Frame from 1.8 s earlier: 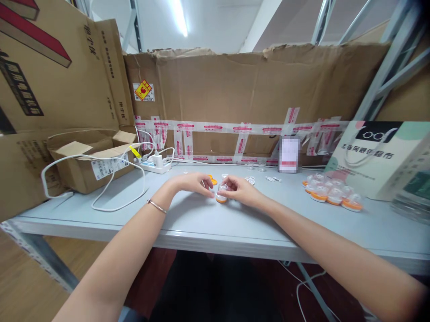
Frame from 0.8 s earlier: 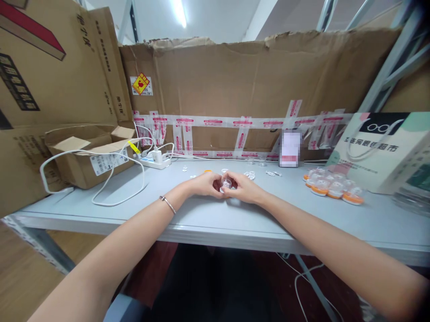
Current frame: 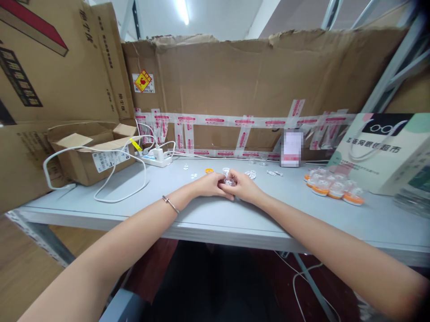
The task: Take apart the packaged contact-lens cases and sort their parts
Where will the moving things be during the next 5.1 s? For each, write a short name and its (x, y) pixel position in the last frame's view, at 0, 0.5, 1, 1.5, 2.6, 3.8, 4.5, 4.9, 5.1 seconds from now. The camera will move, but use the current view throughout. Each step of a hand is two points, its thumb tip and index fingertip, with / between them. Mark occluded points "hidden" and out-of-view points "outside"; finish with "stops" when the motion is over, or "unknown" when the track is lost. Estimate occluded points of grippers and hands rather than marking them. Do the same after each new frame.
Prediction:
clear plastic dome lid: (228, 182) (230, 178) (260, 157) (255, 162) hidden hidden hidden hidden hidden
white lens holder stem: hidden (228, 186) (227, 184) (226, 184) (227, 185) (228, 182) (228, 171) (227, 169) (229, 166)
left hand: (232, 201)/(223, 190) (231, 201)/(225, 192) (231, 199)/(225, 191) (230, 199)/(224, 190) (228, 190)/(227, 179) (230, 182)/(230, 185) (228, 171)/(228, 169) stops
right hand: (221, 187)/(231, 183) (230, 175)/(230, 173) (258, 158)/(259, 152) (252, 161)/(260, 154) (225, 195)/(227, 189) (224, 195)/(226, 196) (226, 189)/(221, 179) (230, 171)/(226, 173) (232, 167)/(231, 167)

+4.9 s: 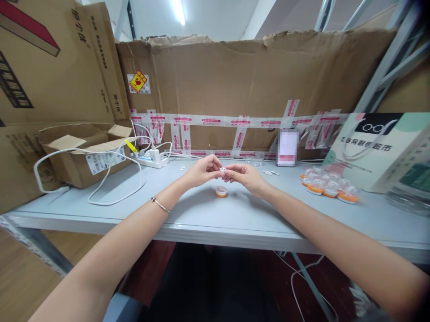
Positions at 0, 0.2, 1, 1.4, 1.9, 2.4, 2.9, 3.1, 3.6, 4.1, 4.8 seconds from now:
white lens holder stem: (222, 170) (225, 167) (226, 168) (227, 167) (229, 174) (222, 160) (223, 164) (225, 167) (227, 170) stops
small white lens basket: hidden hidden (228, 168) (229, 167) (232, 174) (237, 166) (252, 174) (252, 177) hidden hidden hidden
left hand: (226, 175)/(221, 169) (226, 172)/(223, 168) (224, 167)/(225, 168) (225, 168)/(225, 168) (228, 176)/(226, 175) (225, 168)/(223, 164) (222, 166)/(224, 166) (224, 168)/(225, 171) (227, 173)/(226, 172) (226, 172)/(230, 170) (224, 174)/(225, 174)
right hand: (225, 172)/(222, 173) (227, 167)/(227, 167) (229, 165)/(222, 163) (232, 163)/(225, 163) (226, 170)/(226, 174) (236, 161)/(235, 163) (253, 176)/(252, 177) (245, 167)/(244, 169) (228, 171)/(228, 174) stops

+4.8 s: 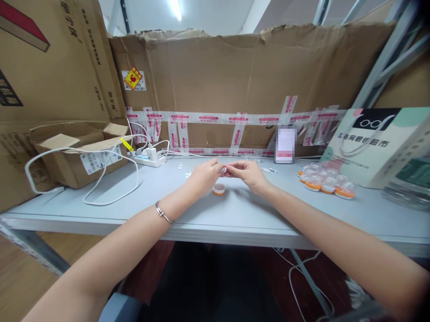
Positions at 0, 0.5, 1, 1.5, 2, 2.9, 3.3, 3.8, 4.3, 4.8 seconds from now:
white lens holder stem: (223, 169) (222, 171) (223, 170) (224, 171) (220, 161) (243, 156) (270, 168) hidden hidden hidden
white round inner cup: (218, 187) (218, 187) (218, 187) (218, 187) (218, 187) (218, 187) (218, 187) (219, 187) (223, 176) (229, 176)
small white lens basket: (224, 169) (223, 171) (225, 170) (226, 171) (249, 164) hidden hidden hidden hidden hidden
left hand: (221, 172)/(223, 172) (219, 171)/(222, 173) (223, 172)/(222, 173) (224, 174)/(224, 174) (221, 165)/(221, 163) (229, 172)/(228, 164) (225, 169)/(222, 168) (220, 197)/(215, 187) (220, 194)/(218, 189) (216, 192)/(217, 184)
right hand: (225, 167)/(224, 169) (223, 168)/(224, 171) (224, 169)/(223, 171) (223, 170)/(223, 172) (246, 164)/(247, 165) (244, 153)/(246, 154) (272, 166)/(273, 166) (219, 194)/(220, 184) (220, 177)/(222, 177) (225, 180)/(228, 173)

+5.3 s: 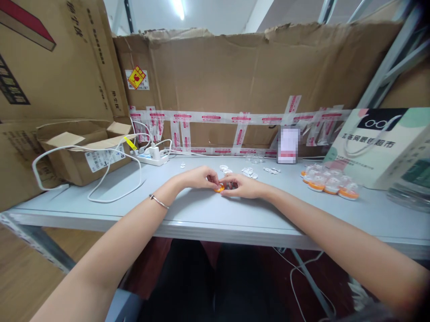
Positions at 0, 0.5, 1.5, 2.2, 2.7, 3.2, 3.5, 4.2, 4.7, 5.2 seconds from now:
small white plastic gear: hidden hidden hidden hidden hidden hidden hidden (223, 183) (223, 169) (191, 173)
left hand: (220, 190)/(218, 189) (222, 192)/(217, 189) (218, 192)/(215, 190) (183, 169)/(186, 170) (190, 174)/(192, 174) (219, 189)/(217, 185) (221, 191)/(219, 186) (221, 193)/(220, 186) (225, 175)/(223, 174) (189, 172)/(189, 173)
right hand: (222, 195)/(219, 193) (219, 195)/(221, 188) (217, 194)/(223, 188) (218, 187)/(221, 183) (217, 189)/(219, 182) (220, 187)/(218, 184) (221, 185)/(219, 186) (221, 185)/(223, 183) (225, 173)/(225, 173) (222, 172)/(224, 175)

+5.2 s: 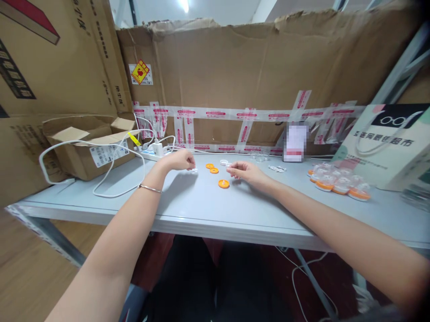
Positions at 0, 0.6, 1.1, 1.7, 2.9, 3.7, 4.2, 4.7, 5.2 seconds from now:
orange lens case base: (224, 183) (224, 183) (224, 181) (224, 178) (224, 178) (223, 179) (225, 170) (233, 160) (214, 167)
small white plastic disc: hidden hidden hidden hidden hidden (222, 176) (222, 177) (199, 162) (181, 151)
left hand: (193, 168)/(193, 169) (204, 164)/(202, 165) (222, 177)/(224, 180) (222, 176)/(216, 179) (222, 174)/(218, 178) (180, 163)/(181, 166) (197, 159)/(194, 162) (219, 170)/(223, 175) (181, 155)/(183, 153)
right hand: (227, 169)/(229, 172) (227, 176)/(228, 175) (224, 183)/(223, 181) (223, 179)/(222, 179) (223, 179)/(224, 179) (223, 179)/(223, 176) (224, 169)/(226, 169) (232, 159)/(234, 158) (211, 161)/(213, 160)

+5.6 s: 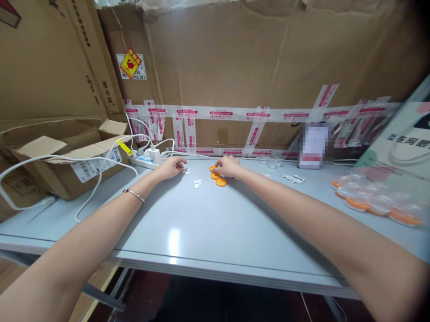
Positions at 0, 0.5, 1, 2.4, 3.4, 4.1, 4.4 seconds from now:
orange lens case base with white insert: hidden hidden (357, 202) (248, 209) (245, 210) stops
clear plastic dome lid: hidden hidden (360, 193) (249, 201) (249, 203) (248, 201) (253, 190)
left hand: (184, 169)/(187, 165) (184, 166)/(187, 162) (189, 164)/(190, 162) (252, 219)/(240, 214) (252, 220)/(243, 214) (251, 222)/(241, 214) (253, 222)/(240, 212)
right hand: (211, 171)/(216, 169) (234, 173)/(232, 171) (354, 195)/(359, 193) (244, 210)/(245, 199) (247, 211)/(243, 189) (244, 211)/(252, 189) (252, 200)/(259, 181)

